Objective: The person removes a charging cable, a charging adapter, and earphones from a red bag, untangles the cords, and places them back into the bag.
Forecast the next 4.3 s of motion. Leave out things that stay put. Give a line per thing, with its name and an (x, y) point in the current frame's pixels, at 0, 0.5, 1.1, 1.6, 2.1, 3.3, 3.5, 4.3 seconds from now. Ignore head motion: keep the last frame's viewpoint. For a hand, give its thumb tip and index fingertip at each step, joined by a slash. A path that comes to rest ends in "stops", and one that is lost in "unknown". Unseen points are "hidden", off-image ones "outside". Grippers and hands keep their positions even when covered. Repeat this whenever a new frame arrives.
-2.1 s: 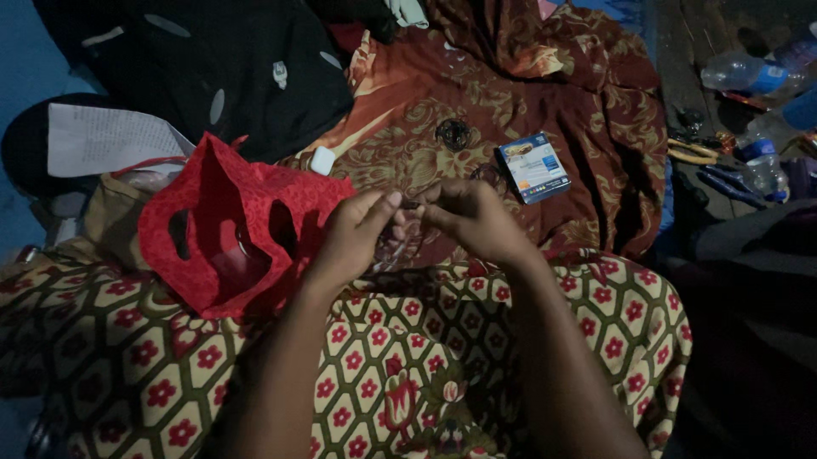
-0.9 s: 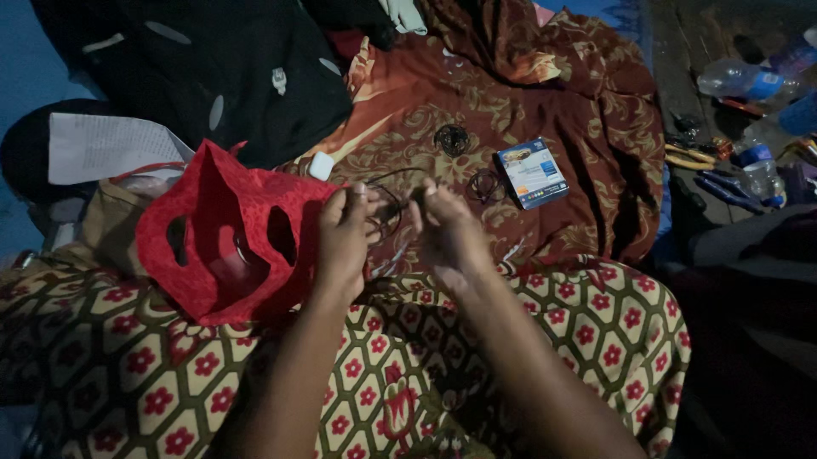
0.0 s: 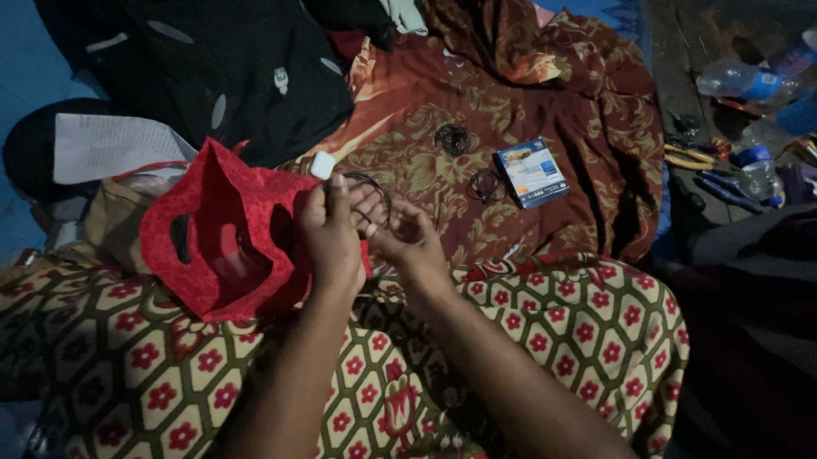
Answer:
red fabric bag: (232, 235) (232, 235) (232, 235) (232, 235) (250, 250) (268, 235) (258, 242) (248, 228)
black charging cable: (364, 201) (383, 204) (413, 207) (348, 215) hidden hidden hidden hidden
short black USB cable: (485, 185) (485, 185) (485, 185) (485, 185) (485, 185) (485, 185) (485, 185) (451, 208)
left hand: (333, 176)/(355, 182) (346, 182)/(365, 176) (394, 196)/(403, 212) (228, 180)/(202, 177) (234, 243)/(175, 209) (191, 190)/(176, 211) (191, 197)/(166, 204) (452, 240)/(446, 231)
right hand: (377, 232)/(393, 203) (378, 226)/(369, 215) (422, 212)/(413, 199) (352, 201)/(339, 191) (300, 229)/(301, 209) (312, 307)/(293, 284) (326, 253)/(315, 241) (449, 221)/(463, 206)

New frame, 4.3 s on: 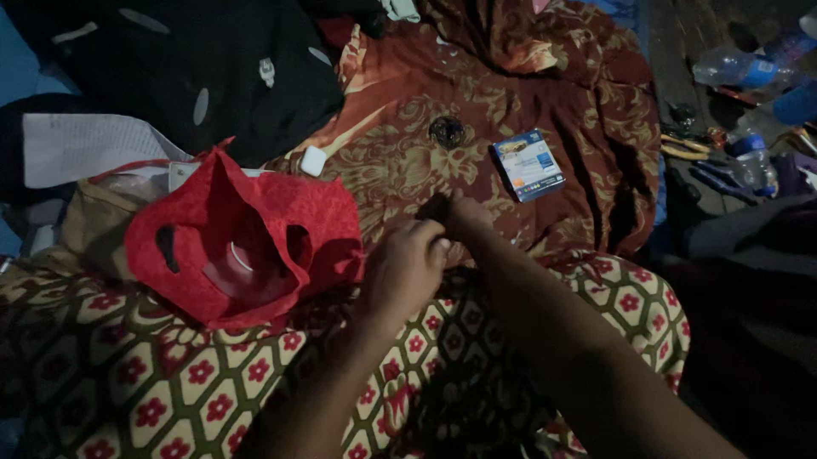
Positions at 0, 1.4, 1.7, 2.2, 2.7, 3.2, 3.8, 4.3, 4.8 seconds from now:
short black USB cable: (440, 208) (408, 180) (390, 173) (397, 182) (414, 209) (403, 207) (409, 173) (419, 172) (389, 223)
left hand: (442, 244)/(436, 234) (403, 196)/(409, 191) (389, 192)/(383, 178) (372, 190)/(372, 181) (396, 201)/(401, 198) (390, 193)/(398, 193) (377, 218)/(362, 184) (382, 194)/(394, 206) (354, 178)/(380, 186)
right hand: (439, 221)/(453, 205) (461, 164)/(447, 165) (428, 181)/(432, 170) (448, 174)/(439, 172) (438, 207)/(435, 196) (421, 207)/(418, 202) (487, 158)/(466, 152) (504, 156)/(482, 164) (418, 230)/(412, 197)

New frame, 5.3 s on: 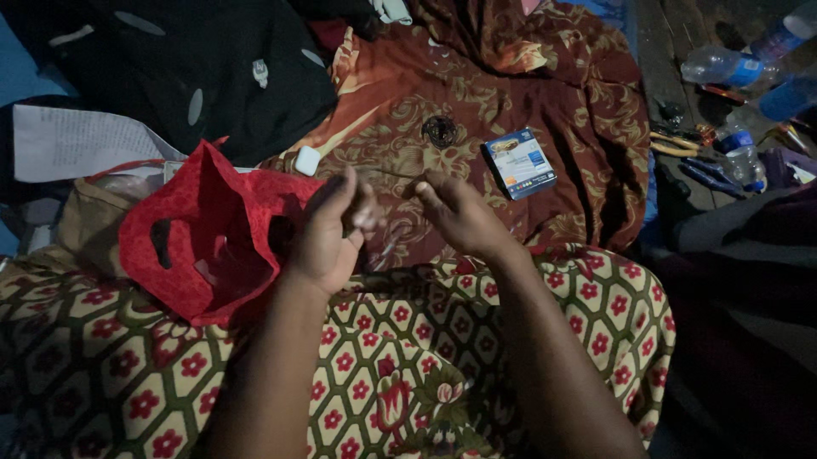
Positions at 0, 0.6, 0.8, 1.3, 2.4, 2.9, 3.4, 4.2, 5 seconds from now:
short black USB cable: (383, 181) (398, 211) (400, 200) (357, 190) (355, 204) (353, 199) (349, 188) (349, 199) (309, 186)
left hand: (344, 169)/(362, 194) (391, 200)/(392, 224) (400, 206)/(406, 237) (358, 175)/(379, 169) (332, 168)/(356, 173) (331, 169)/(354, 178) (319, 169)/(360, 143) (317, 171)/(342, 189) (249, 156)/(271, 178)
right hand: (416, 190)/(409, 197) (404, 225)/(398, 218) (420, 192)/(413, 192) (390, 262)/(379, 247) (374, 233)/(373, 210) (357, 229)/(360, 218) (362, 227)/(366, 209) (369, 214)/(395, 177) (321, 206)/(298, 202)

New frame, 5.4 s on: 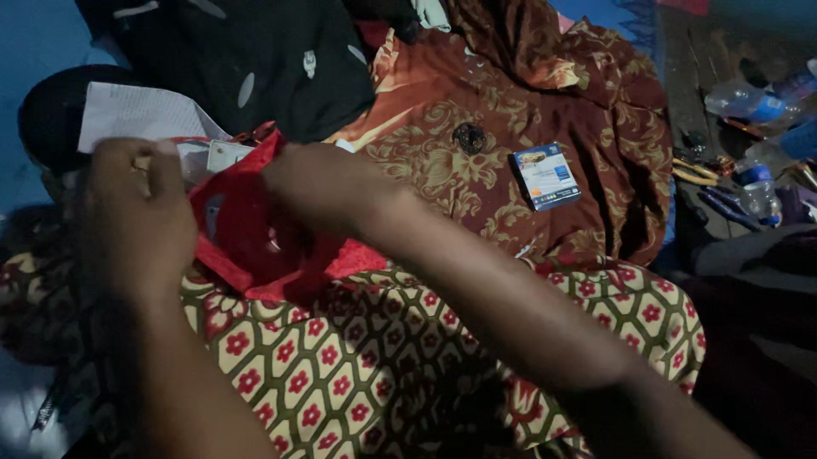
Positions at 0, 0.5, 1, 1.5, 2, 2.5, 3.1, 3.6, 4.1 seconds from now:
red fabric bag: (268, 229) (284, 228) (310, 234) (312, 227) (286, 217) stops
small blue and white box: (545, 177) (545, 177) (545, 177) (545, 177) (553, 176) (534, 176) (463, 169) (463, 173) (487, 181)
left hand: (164, 143)/(153, 149) (214, 194)/(213, 189) (273, 228)/(258, 207) (245, 172)/(238, 159) (455, 209)/(445, 182) (478, 236)/(466, 213) (395, 174)/(392, 180) (420, 188)/(415, 173) (393, 194)/(413, 164)
right hand: (292, 223)/(288, 212) (301, 244)/(298, 227) (354, 198)/(357, 162) (438, 151)/(436, 139) (537, 192)/(541, 194) (516, 177)/(517, 180) (501, 191)/(507, 184) (484, 198)/(480, 185) (501, 185)/(517, 138)

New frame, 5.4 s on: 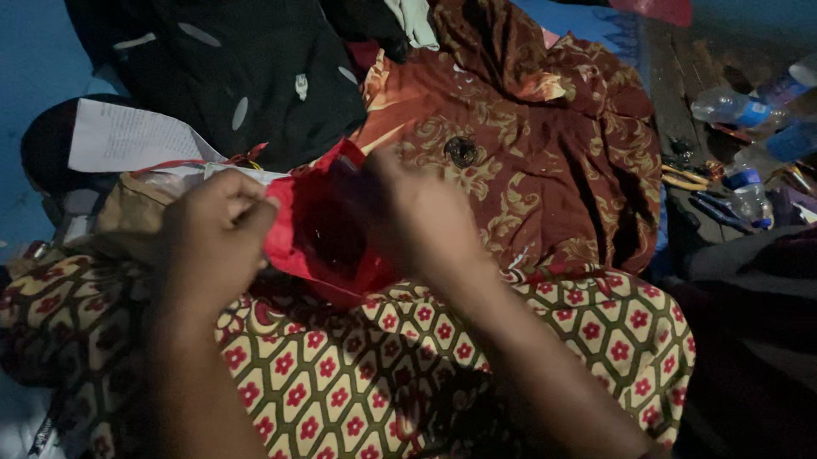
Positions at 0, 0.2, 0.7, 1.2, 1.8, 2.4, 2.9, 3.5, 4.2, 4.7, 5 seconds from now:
red fabric bag: (325, 227) (342, 229) (337, 235) (294, 231) (253, 225) stops
black wired earphones: (461, 152) (461, 152) (461, 152) (461, 152) (461, 152) (461, 152) (461, 152) (454, 153) (432, 197) (446, 199) (442, 205)
left hand: (273, 203)/(267, 201) (291, 203)/(288, 209) (265, 197)/(258, 195) (215, 197)/(213, 192) (382, 180)/(373, 172) (420, 179)/(417, 179) (402, 202)/(396, 199) (407, 196)/(402, 193) (403, 194)/(395, 185) (406, 178)/(409, 174) (414, 186)/(415, 197)
right hand: (364, 208)/(382, 171) (361, 194)/(374, 155) (408, 221)/(413, 189) (364, 247)/(351, 198) (435, 207)/(427, 202) (463, 197)/(464, 194) (465, 180)/(470, 176) (445, 180)/(455, 167) (458, 199)/(451, 198) (504, 179)/(500, 171) (494, 184)/(501, 166)

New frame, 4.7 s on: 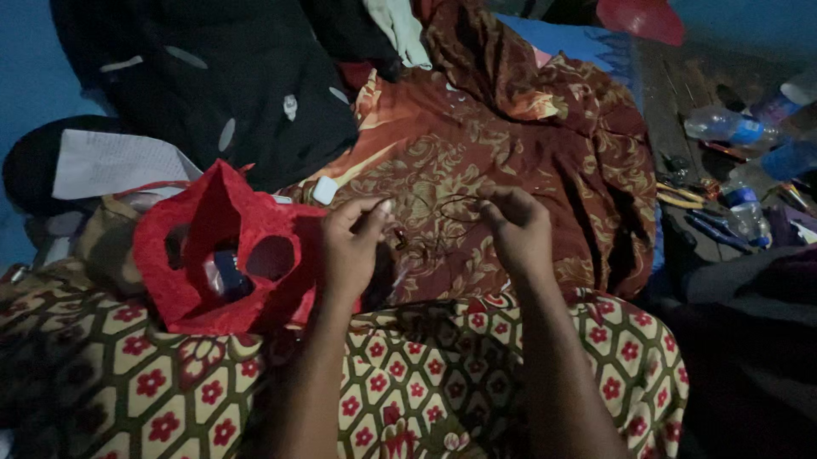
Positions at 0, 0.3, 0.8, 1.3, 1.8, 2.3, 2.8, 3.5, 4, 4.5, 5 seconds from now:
black wired earphones: (428, 229) (423, 237) (411, 225) (379, 218) (424, 236) (431, 243) (376, 213) (436, 246) (411, 229) (414, 252) (421, 235)
left hand: (387, 209)/(391, 204) (394, 219)/(396, 229) (372, 205)/(398, 206) (359, 193)/(369, 183) (417, 227)/(425, 228) (423, 244)/(437, 263) (350, 187)/(368, 187) (424, 244)/(445, 260) (389, 204)/(415, 215) (412, 216)/(414, 227) (396, 209)/(433, 235)
right hand: (489, 206)/(484, 197) (478, 212)/(484, 193) (447, 224)/(438, 222) (412, 273)/(398, 261) (425, 260)/(421, 260) (443, 231)/(439, 227) (410, 264)/(397, 253) (449, 229)/(445, 224) (445, 232)/(430, 239) (431, 275)/(419, 270) (451, 225)/(434, 228)

